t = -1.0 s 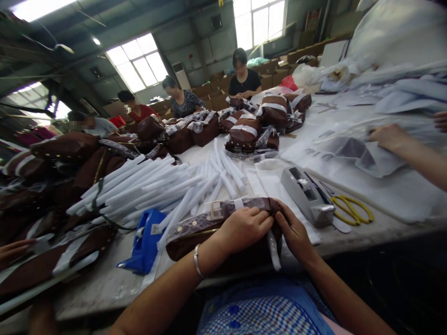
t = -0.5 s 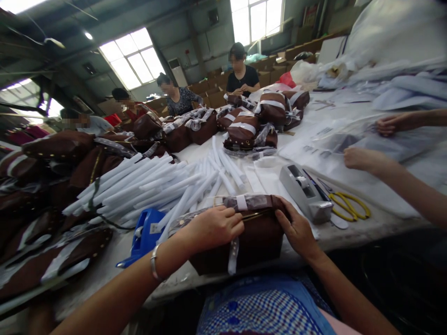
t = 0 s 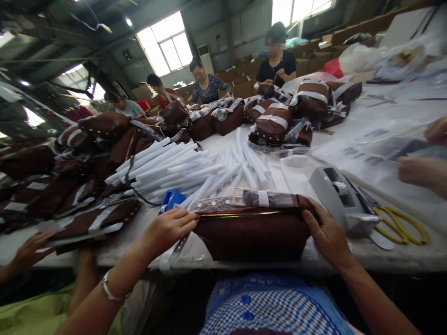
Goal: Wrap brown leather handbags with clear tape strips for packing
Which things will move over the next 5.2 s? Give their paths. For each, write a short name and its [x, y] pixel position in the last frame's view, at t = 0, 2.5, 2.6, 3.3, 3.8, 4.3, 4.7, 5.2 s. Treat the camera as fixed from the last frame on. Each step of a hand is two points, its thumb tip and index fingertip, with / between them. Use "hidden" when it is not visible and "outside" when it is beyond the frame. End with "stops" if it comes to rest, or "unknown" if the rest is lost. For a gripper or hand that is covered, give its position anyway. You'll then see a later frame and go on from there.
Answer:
brown leather handbag: [251, 231] [228, 240] [233, 237] [238, 232] [238, 229] [237, 228] [239, 205] [242, 207]
right hand: [304, 212]/[302, 197] [193, 237]/[192, 225] [193, 231]/[191, 219] [228, 226]/[214, 212] [232, 212]/[221, 203] [245, 199]/[233, 181] [275, 205]/[271, 191] [275, 217]/[288, 195]

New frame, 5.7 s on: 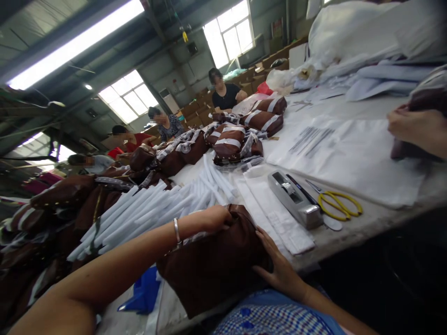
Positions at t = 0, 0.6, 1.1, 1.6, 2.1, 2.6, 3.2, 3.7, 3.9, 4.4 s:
brown leather handbag: [213, 261] [217, 262] [221, 261] [219, 271] [219, 267] [222, 262] [210, 273] [205, 275] [202, 275] [204, 279]
left hand: [229, 230]/[231, 233] [239, 235]/[240, 237] [218, 220]/[222, 215] [244, 248]/[236, 246] [235, 246]/[241, 236] [204, 277]/[200, 247] [165, 265]/[159, 251] [152, 264]/[154, 254] [152, 265]/[153, 254] [155, 271]/[154, 254]
right hand: [256, 263]/[258, 232] [260, 268]/[260, 236] [259, 265]/[261, 231] [248, 230]/[244, 216] [250, 235]/[249, 216] [252, 232]/[251, 214] [199, 256]/[191, 266] [176, 262]/[171, 263] [168, 263]/[166, 264] [179, 264]/[181, 270]

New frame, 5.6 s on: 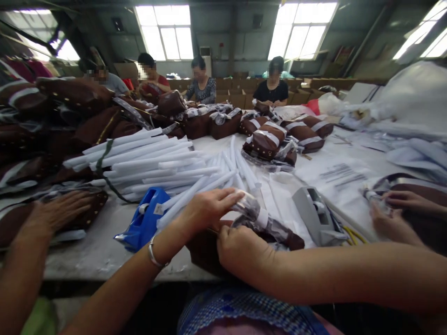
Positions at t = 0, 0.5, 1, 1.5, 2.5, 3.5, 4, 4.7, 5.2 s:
brown leather handbag: [237, 244] [242, 243] [243, 244] [244, 245] [245, 243] [245, 241] [251, 243] [258, 244] [259, 250]
left hand: [237, 211]/[242, 195] [230, 210]/[238, 197] [232, 238]/[222, 231] [227, 233]/[216, 228] [265, 263]/[259, 247] [248, 236]/[249, 234] [267, 249]/[273, 239] [285, 252]/[290, 237] [257, 248]/[253, 232]
right hand: [224, 242]/[224, 243] [241, 234]/[239, 233] [250, 232]/[243, 227] [263, 226]/[253, 223] [274, 249]/[276, 247] [277, 241]/[272, 229] [288, 242]/[288, 217] [294, 240]/[296, 210] [286, 236]/[286, 220]

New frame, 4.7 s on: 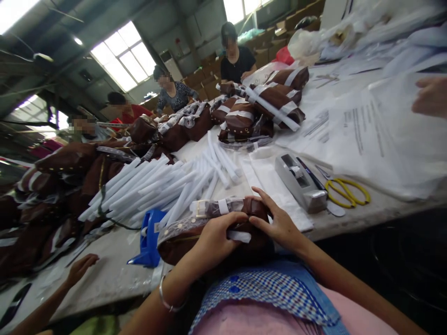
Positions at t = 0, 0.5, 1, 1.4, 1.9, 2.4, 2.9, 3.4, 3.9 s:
brown leather handbag: [215, 236] [225, 239] [229, 242] [227, 243] [217, 243] [215, 221] [212, 214] [200, 204] [211, 231]
left hand: [243, 235]/[247, 219] [221, 238]/[219, 224] [207, 234]/[205, 233] [223, 230]/[214, 228] [235, 226]/[233, 208] [196, 211]/[196, 201] [216, 241]/[212, 216] [176, 224]/[178, 211] unknown
right hand: [251, 220]/[253, 189] [248, 217]/[252, 201] [247, 222]/[250, 203] [246, 226]/[247, 205] [247, 225]/[247, 202] [242, 179]/[242, 177] [244, 217]/[241, 201] [225, 218]/[231, 188] [233, 234]/[211, 225]

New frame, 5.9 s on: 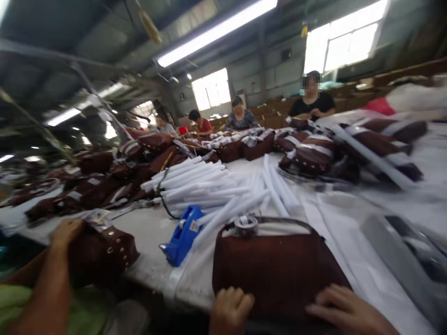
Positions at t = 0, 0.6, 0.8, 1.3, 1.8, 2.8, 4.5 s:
brown leather handbag: [276, 274] [267, 269] [266, 268] [267, 268] [271, 270] [261, 266] [261, 262]
left hand: [236, 281]/[240, 277] [252, 314]/[259, 306] [258, 283]/[259, 259] [262, 284]/[256, 256] [261, 282]/[255, 254] [258, 276]/[248, 247] [277, 314]/[283, 287]
right hand: [324, 323]/[304, 299] [278, 300]/[262, 275] [278, 300]/[262, 273] [259, 241]/[248, 227] [256, 222]/[247, 222] [285, 267]/[281, 237] [326, 295]/[339, 274]

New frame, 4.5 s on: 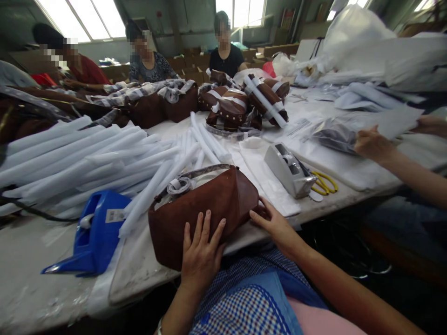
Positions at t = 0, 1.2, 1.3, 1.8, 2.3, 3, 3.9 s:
white foam tube: [170, 177] [170, 177] [170, 177] [160, 187] [239, 176] [207, 268] [240, 231]
left hand: [223, 242]/[224, 221] [213, 241]/[221, 224] [214, 241]/[221, 225] [214, 237]/[220, 225] [203, 240]/[217, 220] [195, 246]/[212, 220] [206, 244]/[220, 226]
right hand: [252, 209]/[257, 192] [256, 188]/[254, 193] [245, 172]/[242, 171] [190, 161]/[185, 161] [272, 164]/[264, 157] [267, 233]/[254, 226] [253, 237]/[241, 232]

